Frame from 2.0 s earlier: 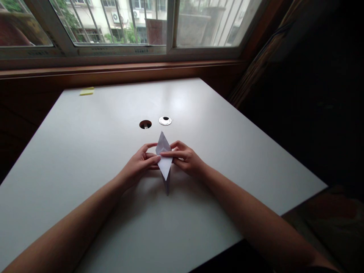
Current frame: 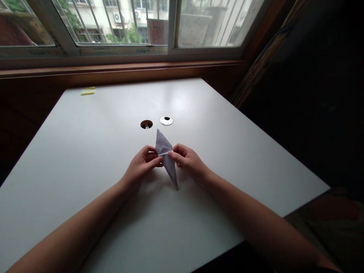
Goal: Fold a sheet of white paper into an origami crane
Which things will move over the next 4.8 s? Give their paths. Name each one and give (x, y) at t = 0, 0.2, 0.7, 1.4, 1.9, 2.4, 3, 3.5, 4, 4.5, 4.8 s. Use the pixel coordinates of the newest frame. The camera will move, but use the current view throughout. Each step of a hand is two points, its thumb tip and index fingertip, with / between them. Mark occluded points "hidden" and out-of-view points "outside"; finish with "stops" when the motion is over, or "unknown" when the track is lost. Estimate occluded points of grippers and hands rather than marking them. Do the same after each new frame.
folded white origami paper: (166, 155) (165, 156) (165, 158) (165, 159) (165, 158) (166, 156) (147, 141) (164, 155) (163, 152) (163, 149) (164, 149)
left hand: (163, 158)/(159, 155) (162, 157)/(159, 156) (163, 159)/(160, 158) (161, 158)/(158, 157) (160, 157)/(156, 149) (161, 157)/(161, 159) (147, 151)/(148, 151) (158, 159)/(162, 152) (158, 159)/(161, 157) (160, 160)/(159, 160) (160, 159)/(156, 147)
right hand: (169, 153)/(173, 157) (168, 155)/(172, 158) (168, 155)/(172, 160) (169, 156)/(172, 161) (170, 155)/(172, 159) (172, 153)/(173, 157) (170, 158)/(169, 150) (173, 157)/(170, 152) (173, 158)/(171, 155) stops

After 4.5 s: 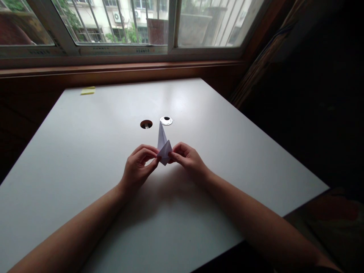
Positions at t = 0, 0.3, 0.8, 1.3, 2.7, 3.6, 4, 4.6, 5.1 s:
folded white origami paper: (164, 149) (164, 149) (167, 151) (167, 151) (163, 161) (163, 151) (164, 157) (166, 159) (167, 159)
left hand: (161, 160)/(159, 160) (161, 159)/(157, 147) (163, 160)/(162, 149) (161, 157)/(159, 143) (159, 156)/(155, 151) (155, 153)/(152, 152) (154, 151)/(155, 147) (162, 157)/(163, 155) (163, 158)/(164, 155)

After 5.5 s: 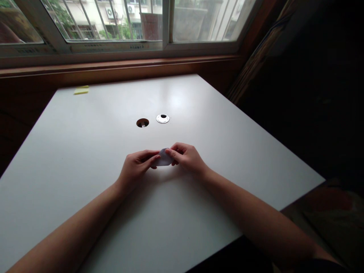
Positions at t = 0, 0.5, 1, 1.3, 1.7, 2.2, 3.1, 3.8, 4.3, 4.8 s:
folded white origami paper: (163, 158) (163, 157) (160, 166) (160, 167) (155, 157) (156, 158) (158, 166) (159, 170) (159, 169) (161, 164)
left hand: (159, 158)/(161, 153) (159, 159)/(161, 152) (159, 159)/(160, 162) (160, 159)/(161, 161) (152, 151)/(153, 151) (154, 152)/(155, 153) (157, 156)/(157, 160) (160, 158)/(158, 164) (158, 156)/(160, 161) (161, 160)/(160, 160)
right hand: (167, 151)/(170, 156) (167, 150)/(170, 155) (164, 158)/(167, 160) (162, 159)/(165, 161) (165, 155)/(164, 161) (164, 158)/(164, 160) (165, 159)/(170, 163) (163, 161)/(170, 164) (163, 157)/(168, 162) (165, 156)/(169, 161)

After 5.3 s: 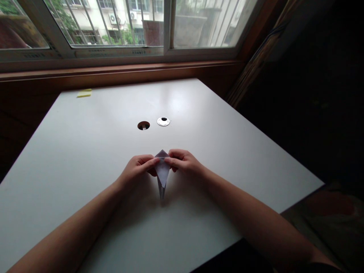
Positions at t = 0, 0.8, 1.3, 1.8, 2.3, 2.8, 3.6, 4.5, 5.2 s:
folded white origami paper: (162, 171) (164, 176) (163, 177) (163, 173) (160, 171) (160, 169) (160, 170) (158, 165) (157, 163)
left hand: (159, 161)/(158, 169) (160, 164)/(158, 173) (161, 165)/(159, 173) (160, 161)/(155, 169) (157, 159)/(154, 166) (156, 160)/(155, 165) (159, 162)/(156, 165) (152, 157)/(153, 164) (150, 155)/(153, 161)

